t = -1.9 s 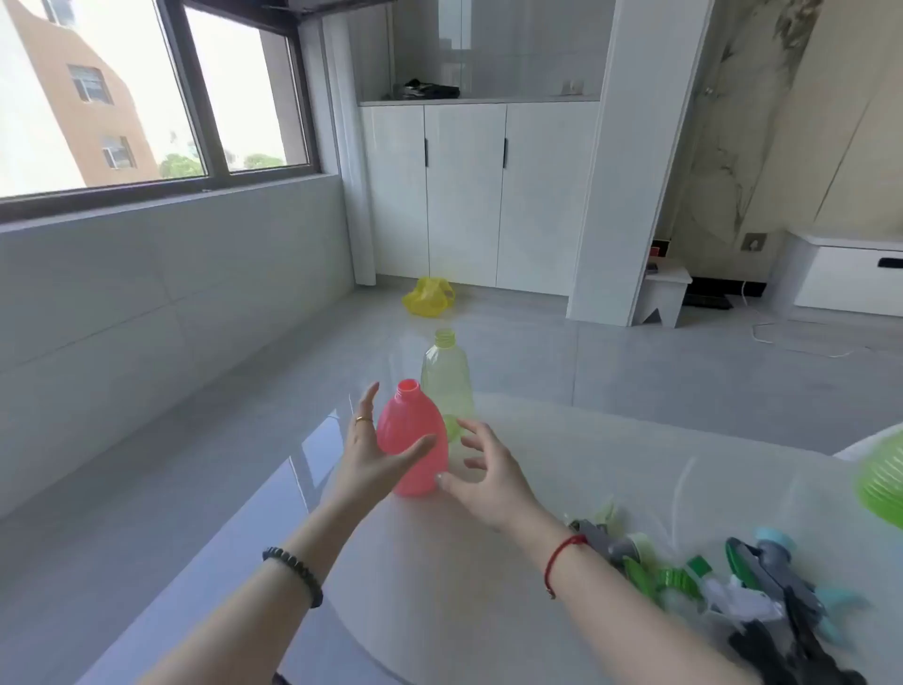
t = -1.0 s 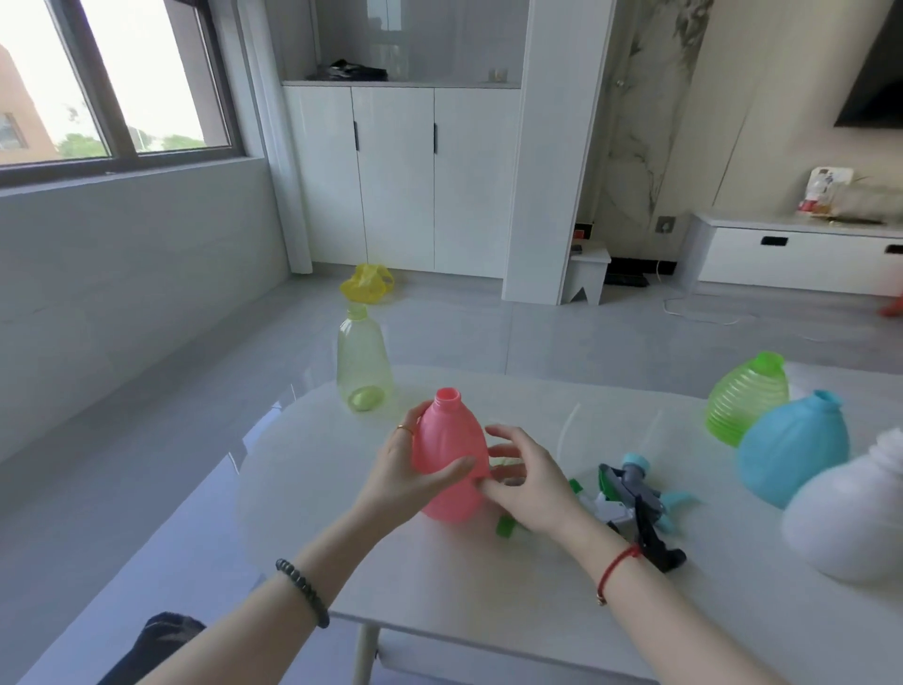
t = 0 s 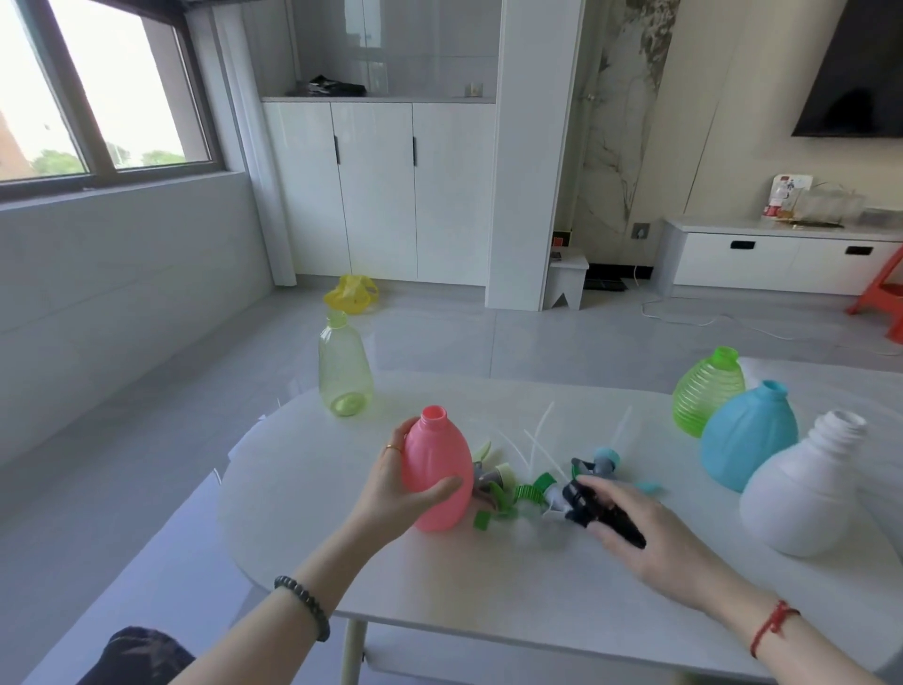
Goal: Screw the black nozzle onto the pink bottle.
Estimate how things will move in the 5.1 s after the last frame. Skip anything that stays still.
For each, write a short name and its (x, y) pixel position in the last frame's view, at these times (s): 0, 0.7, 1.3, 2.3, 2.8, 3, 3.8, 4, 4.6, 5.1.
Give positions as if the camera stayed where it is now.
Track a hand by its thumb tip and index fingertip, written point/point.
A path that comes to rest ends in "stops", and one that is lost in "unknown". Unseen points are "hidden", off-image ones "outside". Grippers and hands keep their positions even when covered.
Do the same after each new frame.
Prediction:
black spray nozzle: (600, 511) (509, 319) (439, 387) (436, 390) (439, 396) (443, 409) (407, 398) (412, 402) (408, 384) (410, 383)
right hand: (580, 527)/(569, 482) (484, 270)/(493, 309) (442, 397)/(430, 387) (444, 395)/(444, 388) (433, 400)/(443, 396) (408, 372)/(432, 380) (434, 396)/(419, 389) (438, 393)/(417, 390) (425, 424)/(422, 405) (421, 425)/(420, 404)

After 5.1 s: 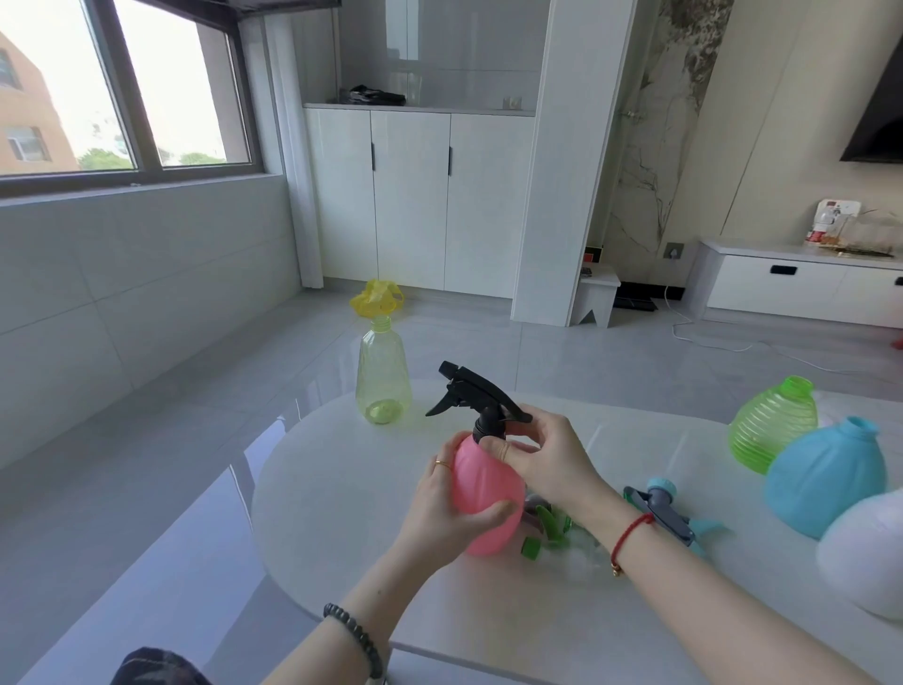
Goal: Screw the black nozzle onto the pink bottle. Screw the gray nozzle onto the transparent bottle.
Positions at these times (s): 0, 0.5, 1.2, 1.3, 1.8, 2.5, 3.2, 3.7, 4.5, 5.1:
pink bottle: (488, 494) (485, 496) (438, 327) (430, 330) (392, 347) (416, 373) stops
black spray nozzle: (477, 397) (476, 397) (455, 286) (445, 287) (407, 300) (415, 306) stops
transparent yellow-green bottle: (382, 374) (382, 374) (384, 364) (375, 368) (353, 395) (459, 469) (465, 476) (488, 472) (490, 477) (485, 482)
gray and pale-green spray nozzle: (535, 511) (535, 511) (535, 511) (535, 511) (535, 511) (521, 499) (540, 404) (613, 139) (491, 362) (493, 369)
left hand: (519, 504)/(473, 424) (512, 508)/(460, 421) (404, 363)/(368, 336) (396, 369)/(364, 343) (378, 410)/(358, 369) (490, 481)/(456, 426) (490, 480)/(457, 424) (514, 477)/(474, 417) (518, 476)/(476, 417) (495, 362)/(487, 306)
right hand: (476, 441)/(478, 420) (470, 450)/(466, 431) (444, 326)/(461, 321) (433, 322)/(450, 317) (389, 334)/(416, 328) (525, 498)/(517, 480) (548, 418)/(536, 394) (607, 185)/(605, 176) (488, 391)/(483, 376) (493, 406)/(482, 396)

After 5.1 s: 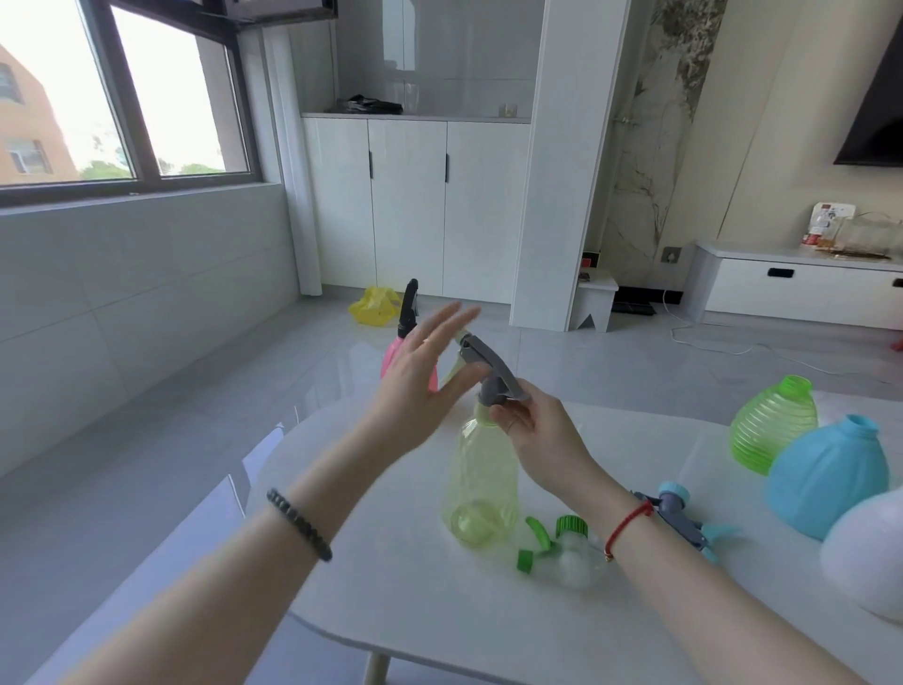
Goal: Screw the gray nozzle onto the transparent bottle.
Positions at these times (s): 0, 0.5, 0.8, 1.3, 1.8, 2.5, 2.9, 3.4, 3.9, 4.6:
transparent yellow-green bottle: (481, 483) (481, 484) (480, 484) (480, 485) (481, 484) (487, 487) (488, 490) (495, 493) (483, 410) (475, 375)
gray and pale-green spray nozzle: (490, 370) (492, 375) (492, 376) (493, 377) (493, 377) (500, 382) (499, 382) (500, 375) (495, 311) (482, 300)
left hand: (489, 361)/(481, 306) (492, 364)/(505, 350) (493, 364)/(505, 349) (493, 363)/(506, 348) (493, 366)/(505, 351) (499, 372)/(512, 360) (496, 374)/(509, 360) (478, 472)/(433, 392) (483, 446)/(462, 398) (482, 405)/(450, 372)
right hand: (489, 406)/(477, 396) (474, 406)/(480, 387) (462, 406)/(492, 397) (460, 417)/(487, 400) (479, 410)/(477, 398) (475, 407)/(473, 410) (476, 416)/(470, 403) (477, 448)/(491, 409) (472, 409)/(499, 363) (472, 383)/(502, 342)

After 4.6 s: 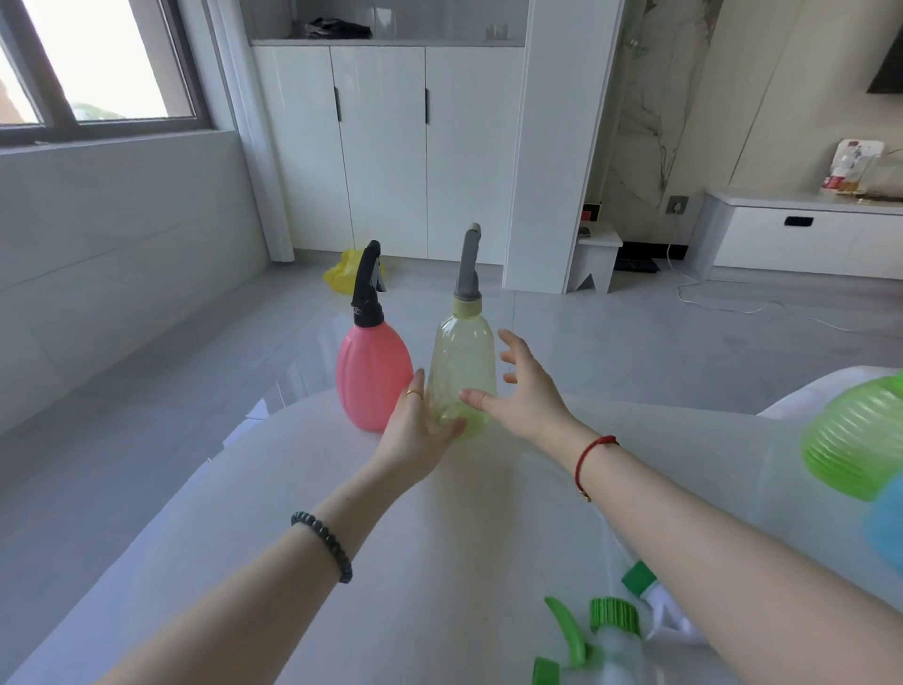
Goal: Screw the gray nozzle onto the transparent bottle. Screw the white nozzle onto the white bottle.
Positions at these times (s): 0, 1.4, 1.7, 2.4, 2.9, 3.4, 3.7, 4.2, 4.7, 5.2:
transparent yellow-green bottle: (463, 371) (476, 423) stops
white bottle: hidden outside outside (509, 577) (509, 574) (511, 580) (515, 587) (517, 593) (517, 603) (519, 619)
translucent white nozzle with green collar: (595, 650) (595, 650) (595, 650) (595, 650) (595, 650) (637, 631) outside outside (549, 390) (527, 402)
left hand: (473, 417)/(429, 368) outside outside (523, 627)/(485, 498) (513, 622)/(483, 513) (517, 621)/(481, 510) (522, 621)/(482, 516) (525, 623)/(490, 519) (530, 623)/(487, 517) (548, 651)/(492, 516)
right hand: (458, 388)/(499, 326) outside outside (504, 604)/(522, 498) (677, 679)/(643, 560) outside/(602, 581) outside outside/(894, 49) (506, 477)/(511, 432) (492, 472)/(499, 462)

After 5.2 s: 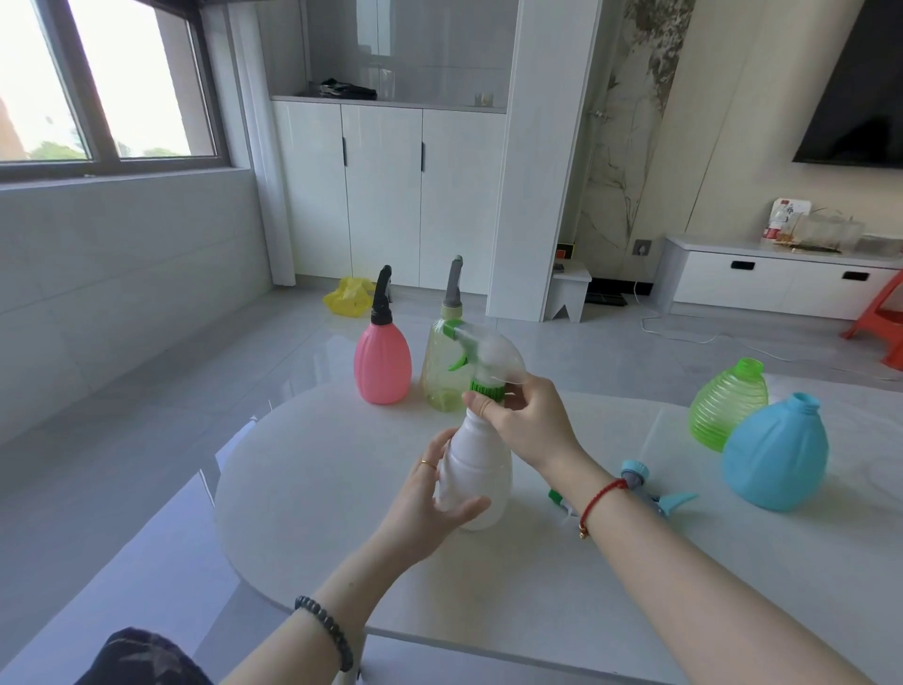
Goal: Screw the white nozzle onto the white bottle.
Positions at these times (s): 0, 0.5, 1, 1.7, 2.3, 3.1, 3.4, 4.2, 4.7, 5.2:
white bottle: (476, 466) (484, 471) (484, 471) (484, 471) (484, 471) (484, 471) (484, 471) (484, 471) (489, 470) (534, 358)
translucent white nozzle with green collar: (485, 357) (493, 364) (493, 365) (497, 367) (500, 367) (502, 366) (501, 367) (504, 369) (499, 363) (557, 273)
left hand: (494, 500)/(464, 427) (509, 347)/(520, 330) (512, 352)/(521, 340) (515, 353)/(523, 341) (519, 355)/(528, 344) (522, 355)/(531, 344) (519, 355)/(529, 342) (522, 357)/(531, 337) (492, 487)/(463, 446) (521, 360)/(507, 337)
right hand: (463, 391)/(468, 389) (459, 394)/(481, 381) (471, 391)/(482, 382) (477, 392)/(482, 383) (473, 395)/(490, 373) (484, 391)/(489, 383) (479, 397)/(480, 379) (480, 398)/(485, 393) (485, 489)/(492, 425) (520, 368)/(548, 331)

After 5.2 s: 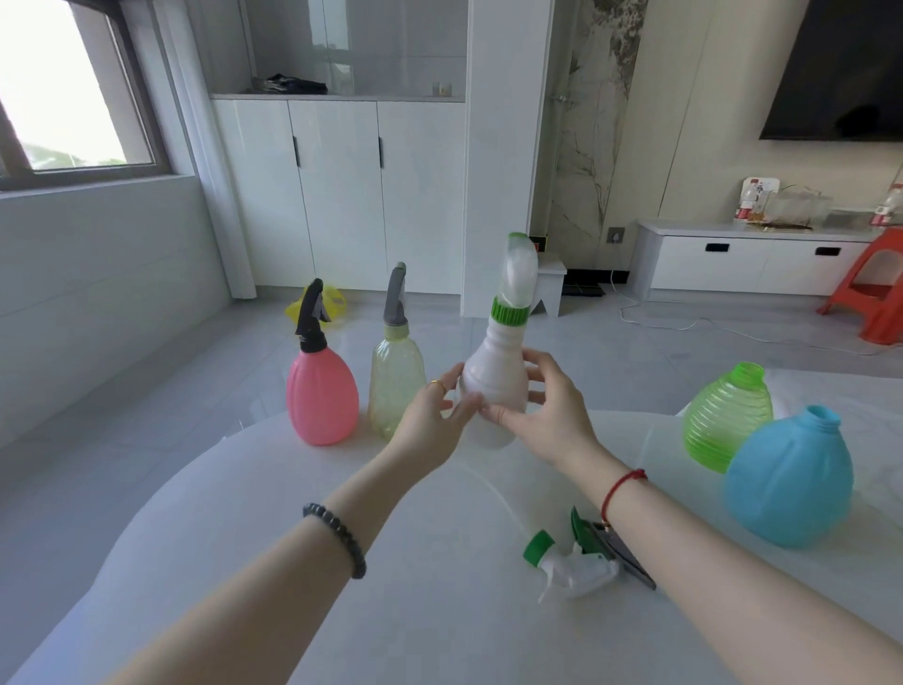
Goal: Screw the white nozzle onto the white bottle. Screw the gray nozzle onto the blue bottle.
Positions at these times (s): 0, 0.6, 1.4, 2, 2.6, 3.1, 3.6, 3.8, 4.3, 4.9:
translucent white nozzle with green collar: (516, 278) (490, 308) stops
blue bottle: (789, 479) (789, 479) (789, 479) (754, 440) (464, 564) stops
gray and blue spray nozzle: (624, 554) (624, 554) (624, 554) (624, 554) (624, 554) (634, 540) (643, 321) (615, 335) (481, 446) (481, 449)
left hand: (480, 388)/(464, 358) (481, 412)/(441, 389) (778, 471)/(727, 422) (768, 451)/(705, 383) (482, 588)/(451, 486) (494, 603)/(457, 487) (491, 601)/(455, 482) (490, 596)/(454, 483) stops
right hand: (476, 401)/(510, 350) (476, 427)/(518, 360) (797, 487)/(879, 418) (730, 483)/(784, 393) (461, 626)/(477, 491) (638, 564)/(624, 515) (640, 272)/(616, 295) (604, 285)/(580, 315) (476, 451)/(463, 436) (476, 452)/(469, 440)

